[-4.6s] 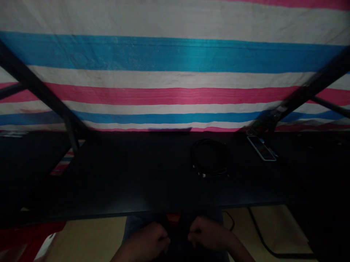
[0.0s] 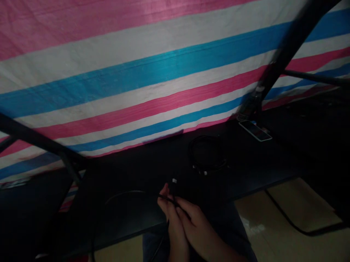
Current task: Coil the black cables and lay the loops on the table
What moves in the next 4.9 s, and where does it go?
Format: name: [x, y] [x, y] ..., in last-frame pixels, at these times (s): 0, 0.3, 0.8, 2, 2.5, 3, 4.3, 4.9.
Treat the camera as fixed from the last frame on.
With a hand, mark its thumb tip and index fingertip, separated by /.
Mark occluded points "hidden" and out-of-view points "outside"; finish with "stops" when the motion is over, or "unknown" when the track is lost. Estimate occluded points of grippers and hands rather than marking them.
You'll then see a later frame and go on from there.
black cable with silver plugs: [131, 200] [146, 208] [169, 205] [164, 197] [170, 182] [179, 195] [170, 206] [177, 216]
left hand: [167, 198]/[165, 190] [176, 195]/[175, 187] unknown
right hand: [173, 208]/[166, 198] [176, 199]/[171, 198] [195, 196]/[191, 194] [191, 213]/[187, 211] [195, 168]/[191, 174] [183, 170]/[183, 177] [190, 210]/[188, 222] [185, 232]/[183, 223]

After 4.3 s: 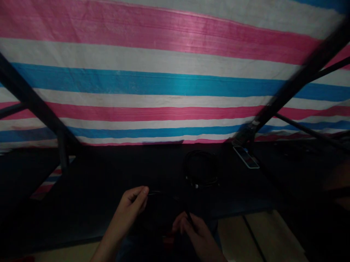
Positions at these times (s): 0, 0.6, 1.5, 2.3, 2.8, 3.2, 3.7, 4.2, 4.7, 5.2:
black cable with silver plugs: [164, 207] [170, 218] [172, 194] [181, 202] [172, 192] [159, 210] [189, 184] [203, 161] stops
left hand: [150, 185]/[142, 206] [155, 189]/[150, 218] [164, 190]/[157, 174] [170, 202]/[165, 211] [158, 193]/[157, 200] [164, 205]/[168, 212] [186, 181]/[193, 184] [192, 156]/[188, 150] [197, 157]/[192, 146] [196, 155]/[192, 152]
right hand: [181, 216]/[176, 229] [172, 238]/[169, 230] [188, 188]/[188, 195] [202, 234]/[188, 224] [196, 184]/[194, 196] [168, 230]/[158, 222] [193, 198]/[182, 182] [217, 169]/[219, 158] [212, 163]/[216, 156] [210, 159]/[213, 157]

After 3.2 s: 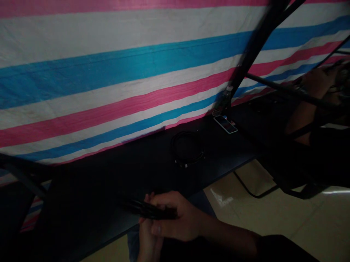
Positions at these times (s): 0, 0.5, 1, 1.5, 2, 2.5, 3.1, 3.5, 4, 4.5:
black cable with silver plugs: [148, 209] [160, 188] [186, 143] [187, 142] [187, 143] [186, 145] stops
left hand: [155, 199]/[162, 201] [168, 173]/[177, 172] [175, 142]/[170, 137] [181, 140]/[174, 131] [180, 138]/[176, 136] [178, 149]/[172, 139] [174, 147]/[172, 138] [172, 146]/[172, 139] [175, 140]/[172, 135] [175, 140]/[171, 138]
right hand: [148, 237]/[141, 229] [165, 201]/[152, 188] [199, 147]/[200, 136] [196, 141]/[199, 133] [194, 138]/[196, 134] [195, 141]/[196, 134] [183, 135]/[184, 137] [189, 132]/[190, 132] [191, 134]/[192, 132] [194, 136]/[196, 133]

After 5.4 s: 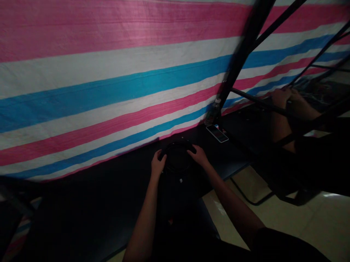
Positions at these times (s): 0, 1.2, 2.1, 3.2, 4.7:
black cable with silver plugs: [178, 156] [137, 178] [126, 185] [120, 186] [120, 185]
bunch of coiled black cables: [178, 160] [140, 180] [129, 185] [125, 186] [125, 186]
left hand: [165, 155]/[163, 149] [122, 194]/[118, 189] [111, 207]/[101, 203] [134, 183]/[134, 179] [130, 189]/[125, 177]
right hand: [187, 151]/[190, 145] [153, 175]/[153, 166] [154, 181]/[150, 177] [151, 190]/[146, 191] [123, 184]/[123, 180]

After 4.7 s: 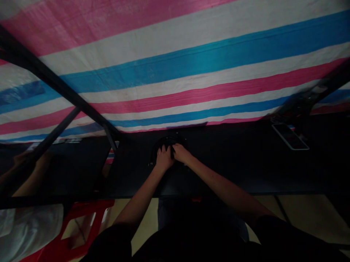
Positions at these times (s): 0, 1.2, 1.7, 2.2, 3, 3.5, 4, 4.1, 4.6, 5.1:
black cable with silver plugs: [167, 151] [172, 153] [171, 152] [170, 156] [181, 166] [198, 195] [185, 197] [183, 193] [200, 196] [201, 183]
left hand: [174, 158]/[171, 147] [158, 156]/[153, 149] [163, 161]/[159, 154] [178, 170]/[179, 169] [148, 167]/[150, 171] [183, 186]/[178, 192] [178, 184]/[177, 189] [176, 185]/[176, 190] [197, 196]/[198, 192] [201, 182]/[197, 183]
right hand: [169, 152]/[169, 149] [191, 160]/[187, 155] [191, 162]/[188, 157] [206, 182]/[200, 177] [220, 181]/[220, 168] [236, 192]/[232, 206] [213, 211]/[222, 230] [210, 209]/[224, 226] [220, 197]/[225, 220] [210, 194]/[217, 205]

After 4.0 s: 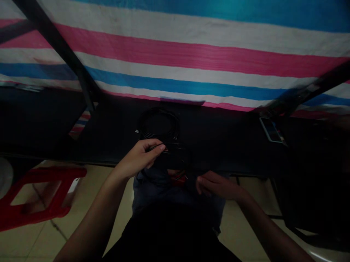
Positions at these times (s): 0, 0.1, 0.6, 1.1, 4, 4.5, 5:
black cable with silver plugs: [170, 162] [168, 158] [186, 163] [189, 152] [147, 161] [150, 160] [172, 168]
left hand: [166, 145]/[163, 152] [163, 146]/[162, 154] [183, 162]/[184, 160] [191, 148]/[184, 151] [116, 108]/[111, 116] [123, 108]/[116, 114] [170, 136]/[151, 147]
right hand: [196, 177]/[200, 195] [194, 176]/[202, 192] [207, 164]/[205, 187] [195, 164]/[199, 175] [219, 201]/[224, 212] [221, 195]/[220, 203] [224, 186]/[218, 187]

